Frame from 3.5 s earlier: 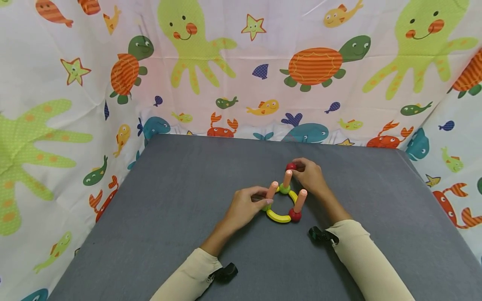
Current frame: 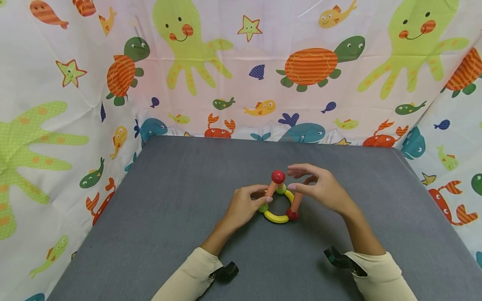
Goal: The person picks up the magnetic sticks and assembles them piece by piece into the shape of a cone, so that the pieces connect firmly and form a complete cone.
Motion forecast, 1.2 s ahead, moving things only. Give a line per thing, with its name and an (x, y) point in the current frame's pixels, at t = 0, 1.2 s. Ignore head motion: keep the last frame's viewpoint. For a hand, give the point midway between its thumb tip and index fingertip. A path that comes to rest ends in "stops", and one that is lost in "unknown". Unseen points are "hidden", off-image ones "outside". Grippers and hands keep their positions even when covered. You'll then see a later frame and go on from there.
right hand: (290, 178) (292, 200)

